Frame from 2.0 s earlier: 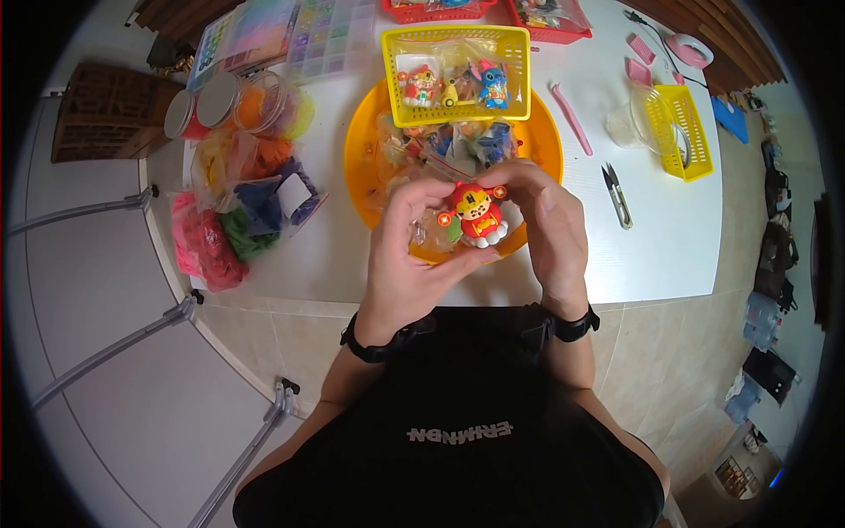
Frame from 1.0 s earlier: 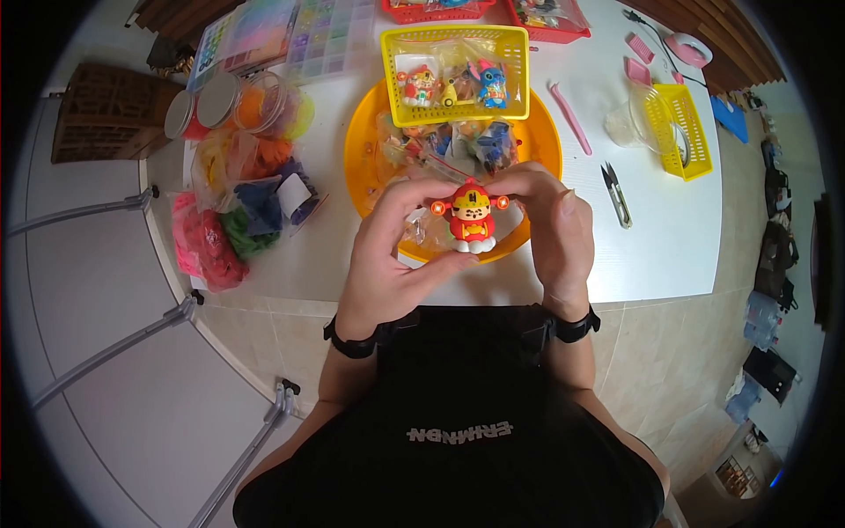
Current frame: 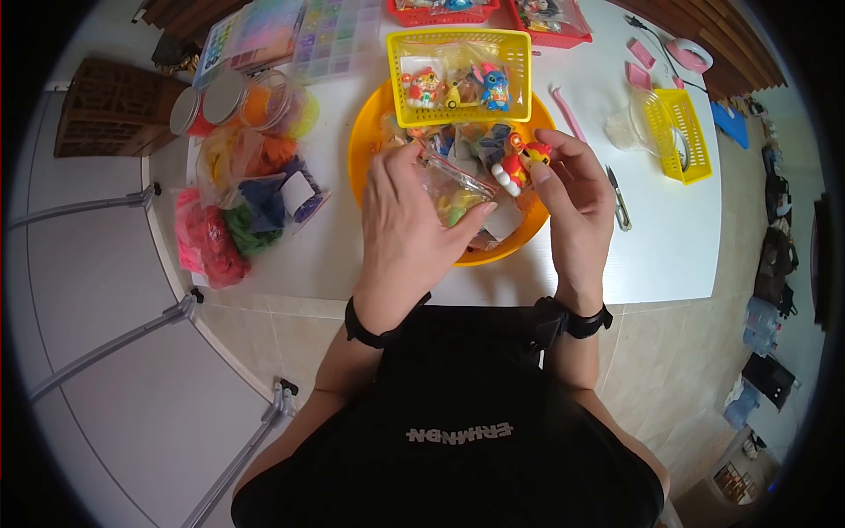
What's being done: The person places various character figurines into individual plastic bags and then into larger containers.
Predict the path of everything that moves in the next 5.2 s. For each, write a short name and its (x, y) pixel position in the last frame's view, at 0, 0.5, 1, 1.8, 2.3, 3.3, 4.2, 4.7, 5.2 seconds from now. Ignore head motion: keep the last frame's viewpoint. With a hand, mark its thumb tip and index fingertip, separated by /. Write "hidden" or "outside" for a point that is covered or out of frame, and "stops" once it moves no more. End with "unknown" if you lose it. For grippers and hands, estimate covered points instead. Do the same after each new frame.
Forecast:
red and yellow tiger figurine: (523, 162) (500, 163) (469, 200) (467, 220) (459, 224) (450, 228) (444, 260) (444, 262) (429, 244)
clear zip bag with red seal: (452, 189) (458, 198) (453, 219) (449, 227) (447, 232) (447, 238) (445, 250) (447, 248) (442, 230)
left hand: (476, 206)/(420, 147) (483, 208)/(444, 148) (478, 228)/(452, 159) (434, 200)/(438, 192) (437, 202)/(442, 196) (419, 196)/(433, 195) (436, 197)/(448, 216) (439, 198)/(447, 216) (403, 186)/(414, 200)
right hand: (533, 167)/(538, 135) (509, 174)/(516, 149) (482, 217)/(492, 184) (481, 235)/(490, 209) (476, 243)/(478, 214) (474, 247)/(464, 212) (479, 264)/(472, 249) (482, 275)/(481, 269) (470, 256)/(480, 232)

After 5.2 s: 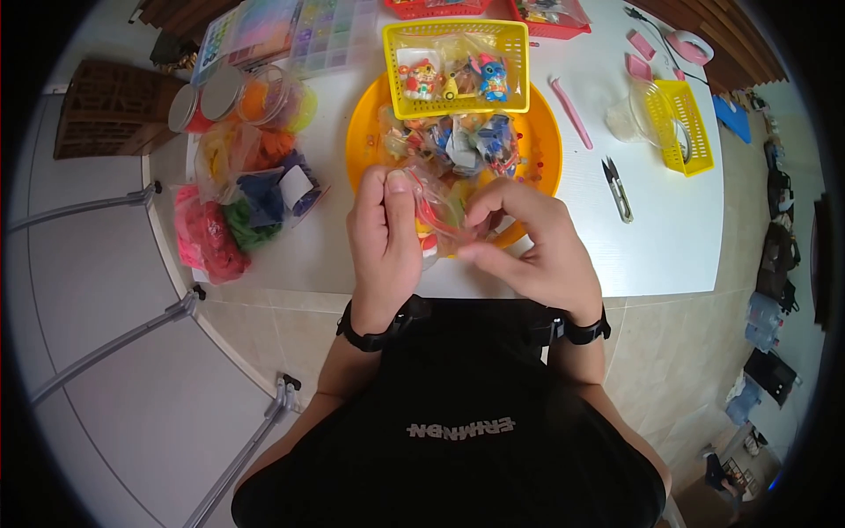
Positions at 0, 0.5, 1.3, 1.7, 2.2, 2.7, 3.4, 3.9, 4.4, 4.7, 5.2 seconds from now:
red and yellow tiger figurine: (426, 235) (444, 221) (454, 256) (460, 258) (457, 246) (458, 247) (452, 234) (453, 210) (445, 89) (440, 84) (438, 87)
clear zip bag with red seal: (438, 220) (447, 213) (452, 232) (459, 237) (456, 228) (456, 230) (451, 221) (449, 188) (440, 65) stops
left hand: (399, 177)/(411, 191) (383, 189)/(399, 194) (423, 206)/(423, 203) (441, 213)/(439, 205) (431, 212)/(433, 209) (440, 211)/(441, 205) (420, 205)/(427, 190) (399, 180)/(408, 150) (353, 198)/(377, 180) (339, 203)/(361, 186) (351, 201)/(370, 185)
right hand: (468, 247)/(478, 223) (491, 201)/(497, 197) (474, 205)/(468, 197) (472, 211)/(469, 203) (478, 211)/(472, 203) (468, 213)/(463, 202) (468, 209)/(469, 194) (464, 187)/(463, 173) (453, 62)/(459, 66) (447, 56)/(455, 57) (450, 65)/(459, 69)

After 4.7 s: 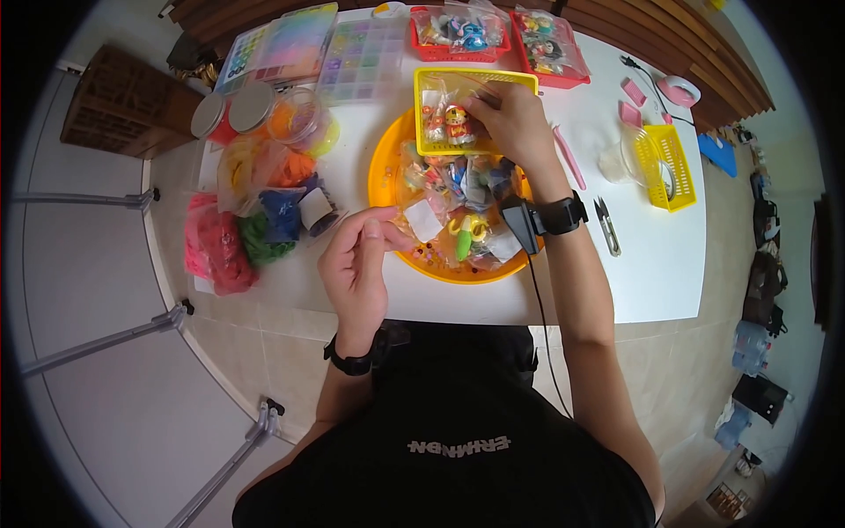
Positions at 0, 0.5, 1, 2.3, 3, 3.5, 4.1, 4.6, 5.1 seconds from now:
blue and red robot figurine: (499, 180) (499, 180) (499, 180) (510, 162) (474, 180) (473, 183) (477, 187) (467, 190) hidden
clear bag with white label: (495, 183) (495, 183) (495, 183) (510, 162) (471, 175) (465, 177) (470, 182) (468, 186) (469, 195)
left hand: (372, 223)/(391, 210) (384, 222)/(400, 210) (409, 226)/(418, 216) (498, 195)/(487, 166) (432, 170)/(435, 167) (426, 170)/(430, 174) (436, 189)/(439, 181) (446, 197)/(448, 194) (460, 212)/(459, 212)
right hand: (467, 101)/(473, 103) (470, 109)/(476, 114) (461, 112)/(487, 106) (534, 144)/(536, 146) (497, 186)/(502, 176) (498, 183)/(499, 174) (501, 190)/(504, 177) (500, 179)/(509, 166) (477, 210)/(488, 214)

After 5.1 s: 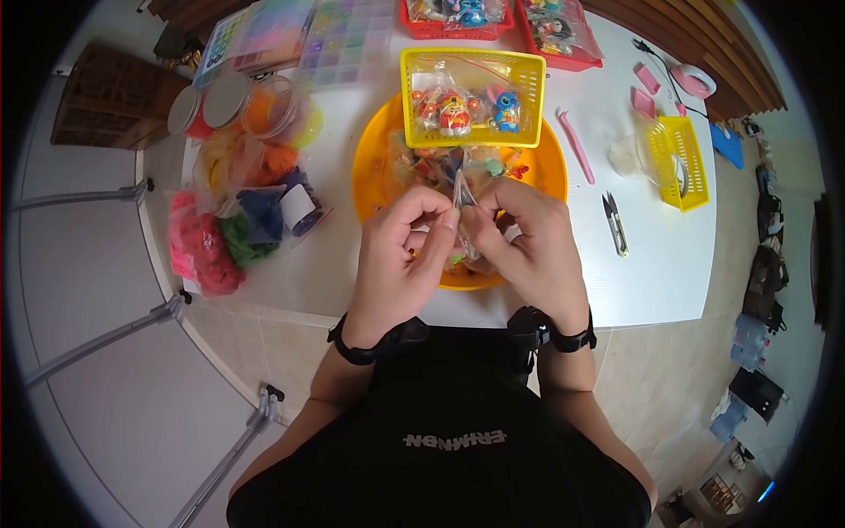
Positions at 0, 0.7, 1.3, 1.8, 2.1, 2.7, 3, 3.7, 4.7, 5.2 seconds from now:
blue and red robot figurine: hidden hidden hidden hidden hidden (459, 233) (461, 237) (459, 227) (477, 228) (483, 210)
clear bag with white label: (462, 203) (463, 197) (461, 208) (465, 243) (463, 243) (459, 226) (459, 227) (460, 233) (475, 230) (476, 214)
left hand: (452, 219)/(452, 219) (456, 221)/(447, 218) (457, 226)/(452, 228) (453, 240)/(452, 245) (451, 240)/(446, 249) (432, 231)/(421, 240) (443, 231)/(435, 237) (450, 240)/(449, 180) (447, 249)/(438, 219) (432, 226)/(432, 235)
right hand: (472, 218)/(485, 222) (473, 222)/(486, 218) (473, 227)/(481, 230) (468, 249)/(478, 258) (467, 245)/(475, 257) (499, 226)/(513, 232) (493, 240)/(480, 218) (482, 250)/(478, 212) (510, 230)/(517, 220) (517, 205)/(519, 208)

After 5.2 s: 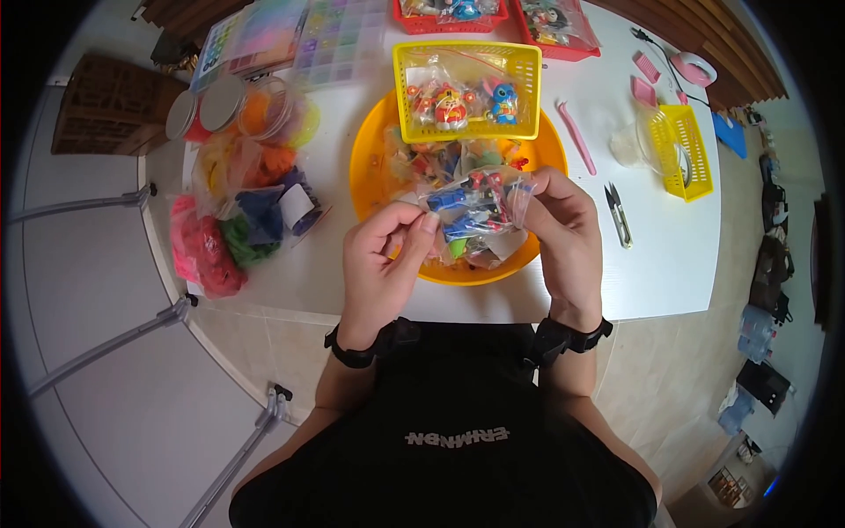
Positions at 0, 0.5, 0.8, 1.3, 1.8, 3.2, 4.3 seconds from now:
blue and red robot figurine: (481, 203) (537, 166) (546, 189) (486, 234) (475, 230) (472, 232) (473, 239)
clear bag with white label: (473, 207) (445, 188) (451, 204) (433, 250) stops
left hand: (429, 221)/(430, 230) (387, 208)/(388, 221) (393, 209)/(387, 206) (468, 289)/(458, 200) (463, 290)/(449, 198) (454, 287)/(446, 200) (466, 305)/(450, 206)
right hand: (515, 197)/(517, 200) (573, 161)/(564, 165) (572, 162)/(558, 165) (510, 213)/(490, 193) (483, 292)/(499, 190) (487, 289)/(496, 201) (499, 254)/(495, 203)

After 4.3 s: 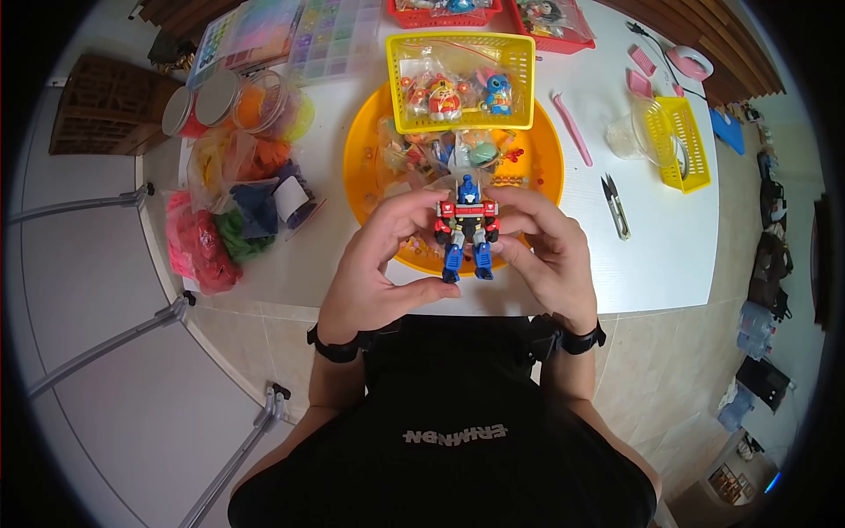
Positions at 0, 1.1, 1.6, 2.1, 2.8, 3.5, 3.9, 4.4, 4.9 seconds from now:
blue and red robot figurine: (467, 226) (460, 217) (465, 209) (466, 212) (467, 209) stops
left hand: (460, 294)/(443, 192) (428, 229)/(430, 184) (435, 224)/(436, 195) (436, 222)/(427, 197) (431, 220)/(426, 198) (432, 219)/(428, 193) (425, 218)/(423, 194) (427, 218)/(420, 189) (438, 227)/(430, 175)
right hand: (493, 242)/(489, 190) (498, 230)/(486, 189) (493, 212)/(488, 215) (493, 212)/(488, 215) (495, 211)/(493, 214) (485, 215)/(485, 213) (489, 209)/(485, 211) (497, 204)/(492, 206) (490, 212)/(488, 212)

